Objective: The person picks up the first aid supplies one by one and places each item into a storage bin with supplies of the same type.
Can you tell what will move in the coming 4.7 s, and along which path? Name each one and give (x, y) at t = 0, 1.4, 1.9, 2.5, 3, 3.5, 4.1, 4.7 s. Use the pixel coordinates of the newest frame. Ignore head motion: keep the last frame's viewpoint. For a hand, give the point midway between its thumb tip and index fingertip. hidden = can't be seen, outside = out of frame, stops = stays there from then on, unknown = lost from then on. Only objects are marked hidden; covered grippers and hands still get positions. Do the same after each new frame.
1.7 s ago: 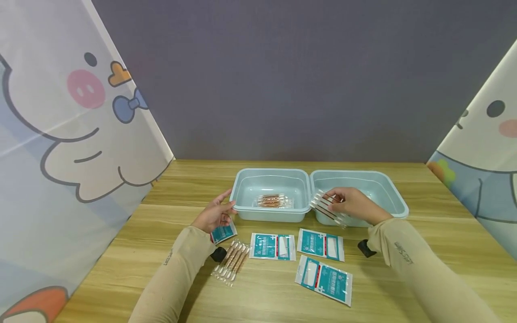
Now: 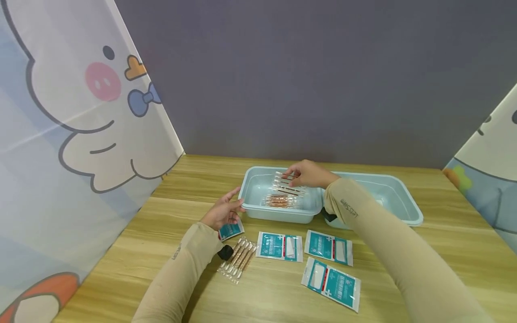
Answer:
clear strip of brown cotton swabs: (288, 184) (276, 187) (281, 193) stops
clear strip of brown cotton swabs: (238, 259) (238, 259) (238, 259) (238, 259) (238, 259) (238, 259) (236, 263) (248, 266)
right hand: (286, 184) (277, 187) (280, 186) (258, 200) (243, 233) (240, 257) (237, 266) (249, 269)

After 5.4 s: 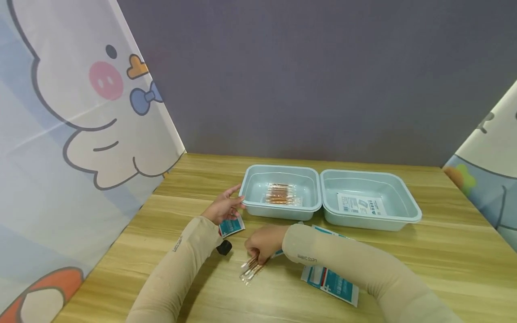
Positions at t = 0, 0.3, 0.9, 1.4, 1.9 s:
clear strip of brown cotton swabs: (254, 266) (256, 265) (274, 246) (281, 217) hidden
right hand: (259, 265) (258, 264) (270, 245) (279, 216) unknown

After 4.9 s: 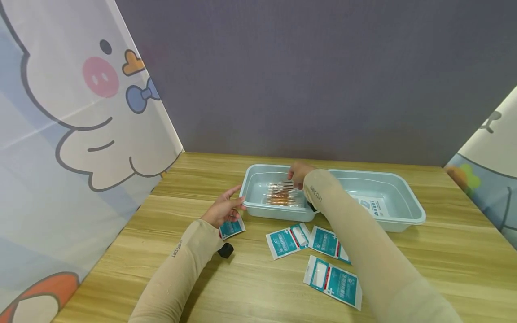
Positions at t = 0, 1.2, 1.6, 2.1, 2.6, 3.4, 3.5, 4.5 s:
left hand: (242, 194) (242, 194) (242, 193) (241, 194) (240, 194) (239, 196) (238, 197) (219, 220)
right hand: (293, 185) (299, 185) (303, 190) (331, 199) (387, 202) (429, 213) (426, 214) (430, 216)

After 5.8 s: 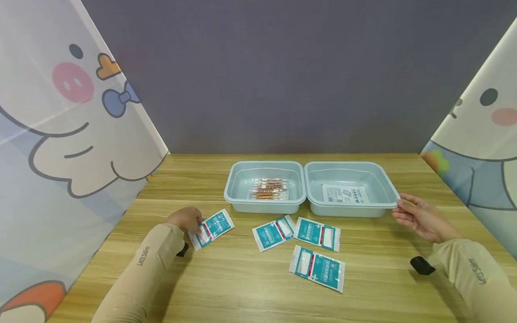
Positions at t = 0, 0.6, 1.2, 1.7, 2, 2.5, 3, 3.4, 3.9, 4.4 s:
teal and white packet: (211, 229) (216, 227) (241, 214) (272, 195) (286, 188) (306, 176) (322, 169) (328, 169) (329, 169) (335, 170)
left hand: (195, 236) (201, 232) (224, 220) (256, 201) (271, 194) (294, 184) (311, 178) (319, 179) (321, 179) (327, 179)

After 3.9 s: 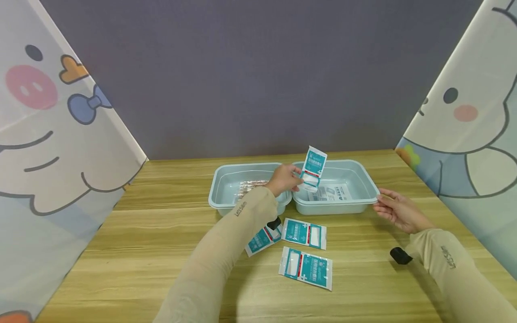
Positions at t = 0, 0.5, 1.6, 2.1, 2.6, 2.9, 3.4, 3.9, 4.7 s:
teal and white packet: (313, 169) (319, 169) (322, 194) stops
left hand: (306, 179) (311, 179) (318, 185) (323, 196) (318, 208) (320, 221) (312, 237) (305, 238) (301, 239)

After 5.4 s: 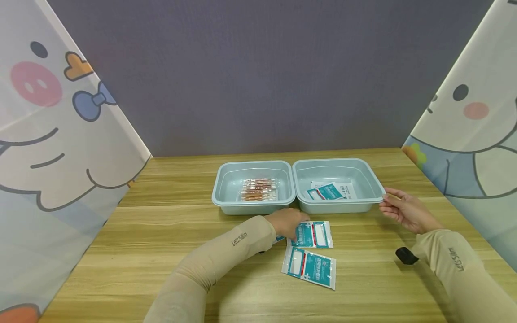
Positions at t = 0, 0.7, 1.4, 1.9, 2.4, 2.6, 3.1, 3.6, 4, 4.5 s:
teal and white packet: (310, 234) (318, 234) (328, 207) (331, 197) (330, 182) (329, 178) (327, 172) (330, 166) stops
left hand: (305, 236) (309, 237) (317, 213) (316, 196) (316, 183) (314, 181) (313, 175) (317, 171) (315, 170) (316, 167)

